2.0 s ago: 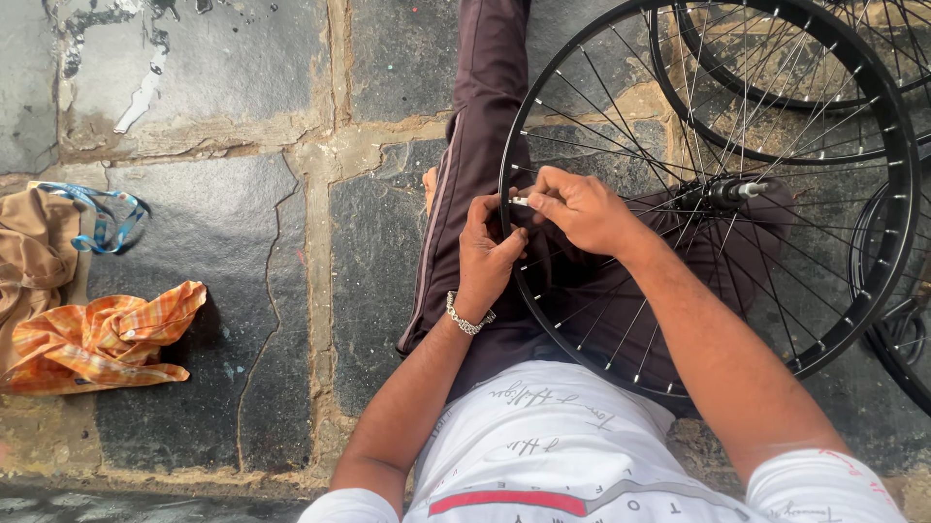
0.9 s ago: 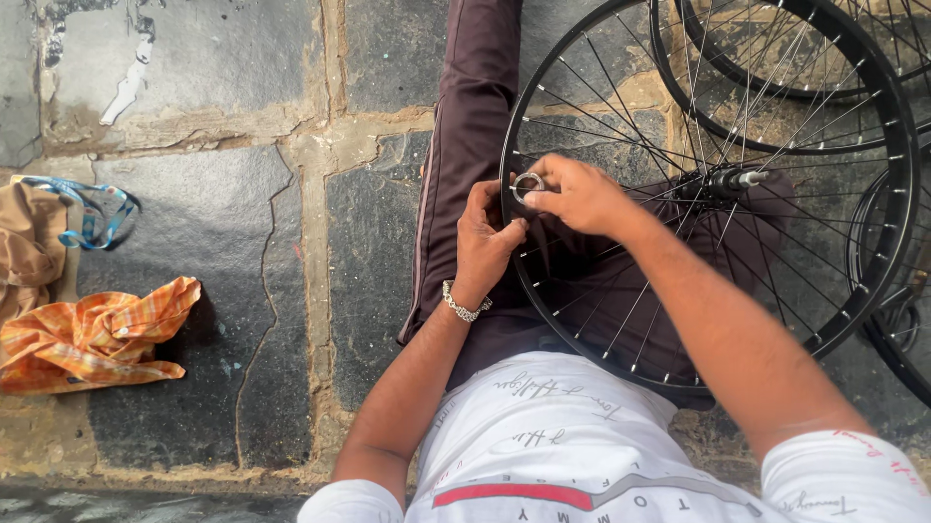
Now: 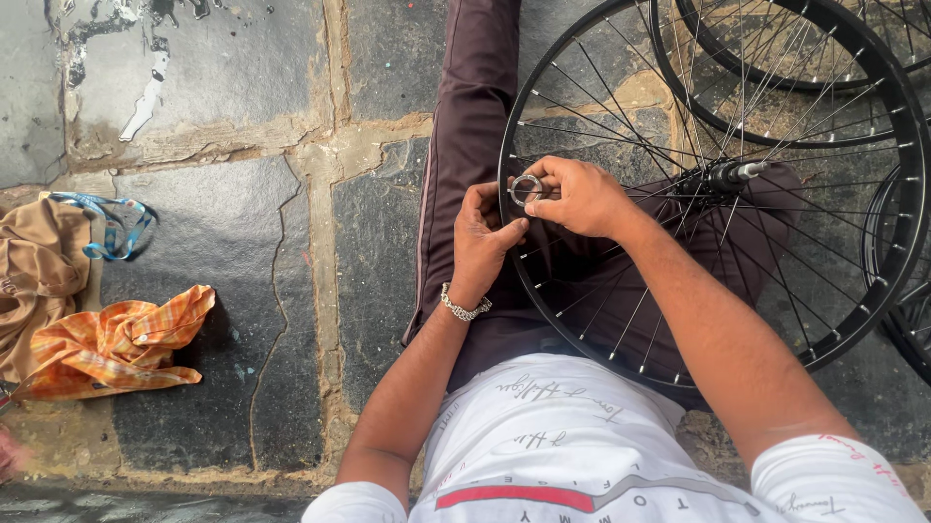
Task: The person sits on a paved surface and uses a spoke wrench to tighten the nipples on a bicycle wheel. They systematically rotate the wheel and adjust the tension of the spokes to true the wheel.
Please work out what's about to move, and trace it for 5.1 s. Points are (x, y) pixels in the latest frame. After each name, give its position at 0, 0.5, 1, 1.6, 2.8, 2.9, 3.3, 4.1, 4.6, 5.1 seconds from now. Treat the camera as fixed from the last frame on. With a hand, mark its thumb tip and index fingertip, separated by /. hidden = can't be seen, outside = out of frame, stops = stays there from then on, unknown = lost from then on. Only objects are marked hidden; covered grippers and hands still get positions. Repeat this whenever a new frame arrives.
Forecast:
round silver spoke wrench: (525, 189) (520, 194) (520, 192) (528, 189) (537, 150) (531, 151) (521, 157) (518, 165) stops
left hand: (526, 219)/(509, 188) (522, 222)/(510, 187) (518, 222)/(508, 187) (521, 229)/(500, 173) (507, 182)/(496, 161) (508, 181)/(498, 163) (510, 183)/(500, 165) (511, 184)/(500, 162) (512, 189)/(505, 157) (514, 192)/(506, 168)
right hand: (530, 210)/(528, 183) (527, 191)/(538, 199) (521, 198)/(530, 181) (522, 205)/(531, 191) (534, 160)/(548, 150) (534, 156)/(543, 146) (525, 158)/(531, 152) (519, 172)/(526, 166) (526, 187)/(534, 145) (530, 174)/(533, 170)

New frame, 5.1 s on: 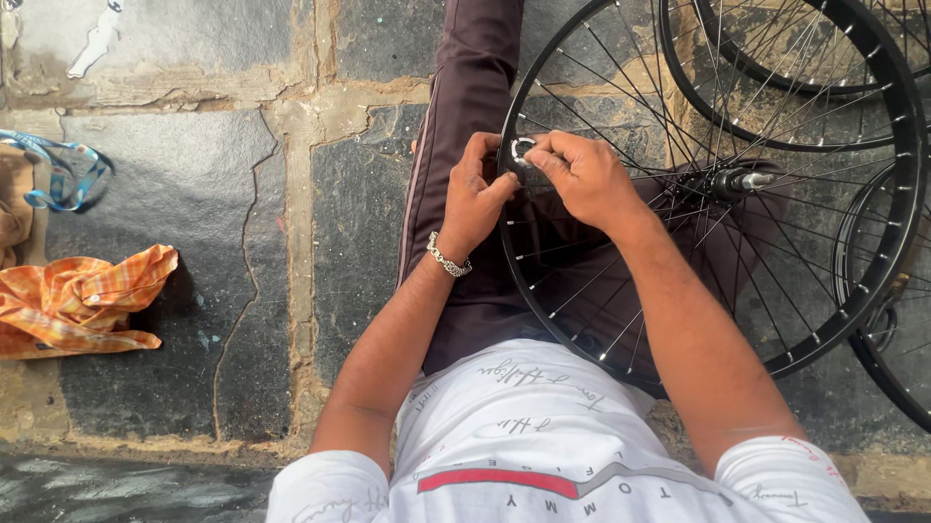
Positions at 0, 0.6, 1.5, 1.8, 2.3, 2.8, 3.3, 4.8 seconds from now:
right hand: (532, 157)/(534, 153) (527, 169)/(538, 133) (522, 170)/(545, 123) (533, 161)/(543, 137) (532, 153)/(545, 132) (535, 157)/(538, 150) (532, 167)/(544, 123) (531, 162)/(546, 148)

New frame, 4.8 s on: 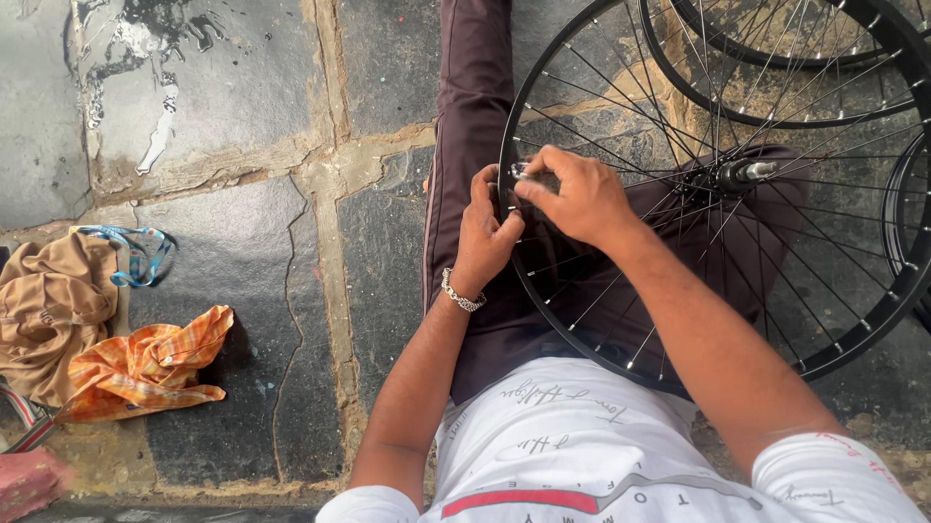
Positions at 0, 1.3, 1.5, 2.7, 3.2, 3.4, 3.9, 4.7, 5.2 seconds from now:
black spoked bicycle wheel: (722, 177) (745, 180) (745, 180) (722, 184) (722, 184) (722, 184) (722, 184) (710, 191) (712, 190)
round silver spoke wrench: (521, 171) (550, 159) (555, 162) (546, 165) (552, 165) (551, 167) (551, 168) (526, 184) (527, 188)
left hand: (515, 213)/(499, 167) (536, 213)/(516, 155) (541, 213)/(521, 155) (489, 320)/(480, 290) (485, 330)/(469, 298) (495, 322)/(476, 289) (523, 248)/(487, 201) (517, 216)/(506, 190) (518, 220)/(504, 192)
right hand: (523, 188)/(537, 172) (545, 175)/(549, 150) (545, 176)/(558, 151) (555, 173)/(562, 165) (562, 171)/(569, 167) (562, 173)/(569, 168) (561, 174)/(568, 170) (529, 168)/(538, 166) (527, 170)/(536, 173)

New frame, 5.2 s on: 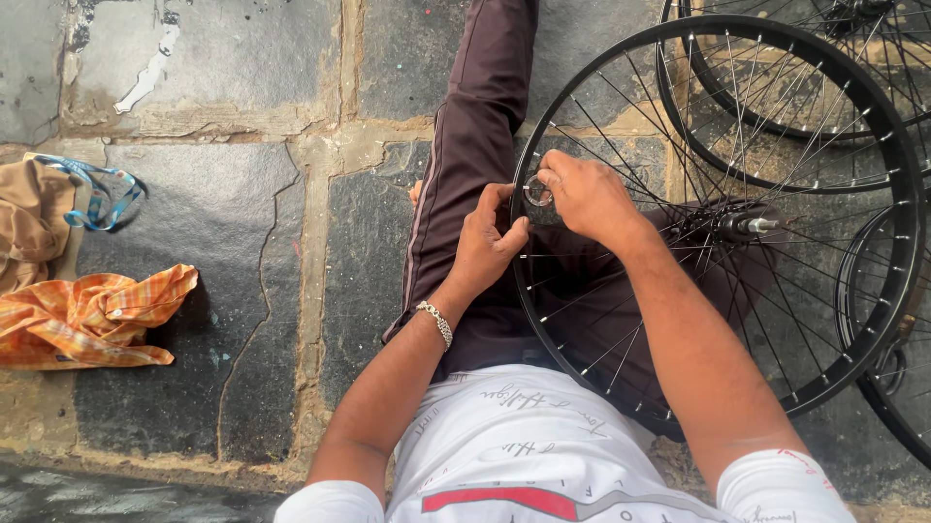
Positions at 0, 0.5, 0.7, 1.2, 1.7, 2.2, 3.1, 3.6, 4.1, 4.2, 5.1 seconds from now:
right hand: (542, 173)/(550, 177) (544, 174)/(547, 180) (540, 194)/(544, 192) (538, 200)/(547, 191) (535, 203)/(540, 183) (533, 202)/(550, 192) (549, 210)/(545, 193) (541, 199)/(547, 190) (536, 204)/(547, 180) (538, 196)/(548, 184) (546, 198)/(555, 197)

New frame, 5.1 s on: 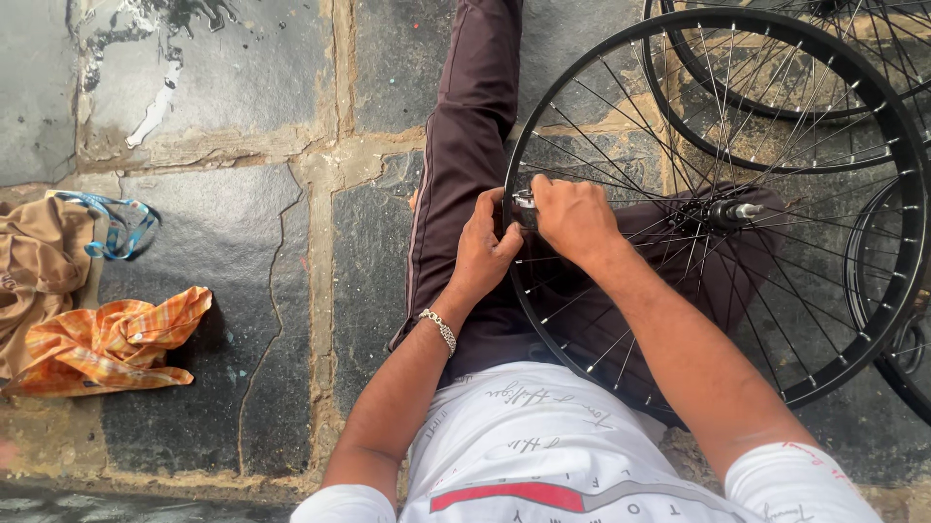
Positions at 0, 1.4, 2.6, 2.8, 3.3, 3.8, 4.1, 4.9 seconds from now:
round silver spoke wrench: (525, 200) (527, 199) (562, 190) (541, 222) (527, 223) stops
left hand: (517, 225)/(508, 191) (519, 227)/(510, 197) (528, 247)/(502, 222) (523, 243)/(497, 227) (525, 242)/(502, 225) (522, 244)/(504, 218) (526, 249)/(507, 209) (515, 222)/(504, 205)
right hand: (538, 198)/(547, 197) (536, 192)/(537, 189) (552, 206)/(571, 194) (540, 223)/(548, 219) (529, 205)/(533, 216) (529, 230)/(535, 230) (530, 242)/(537, 220) (539, 226)/(533, 220)

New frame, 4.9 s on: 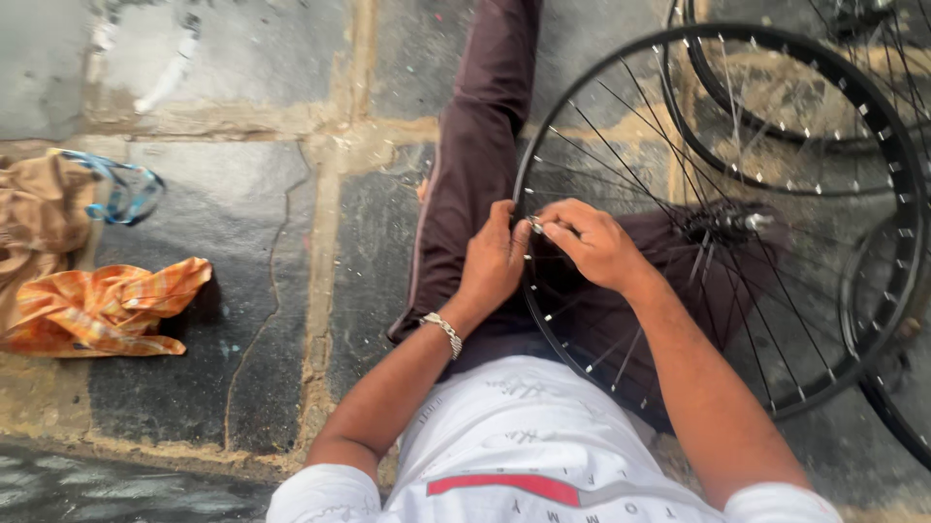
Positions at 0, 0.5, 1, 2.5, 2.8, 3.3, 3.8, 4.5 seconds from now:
black spoked bicycle wheel: (720, 225) (715, 239) (679, 237) (737, 248) (738, 239) (732, 234) stops
round silver spoke wrench: (537, 224) (547, 196) (544, 186) (559, 196) (551, 198) stops
left hand: (525, 223)/(515, 205) (535, 215)/(520, 184) (528, 209)/(514, 183) (544, 215)/(535, 186) (539, 214)/(532, 184) stops
right hand: (549, 228)/(543, 222) (548, 208)/(560, 186) (559, 189)/(558, 182) (558, 216)/(579, 187) (551, 206)/(564, 202) (557, 212)/(561, 191) (557, 208)/(556, 194) (544, 209)/(550, 184)

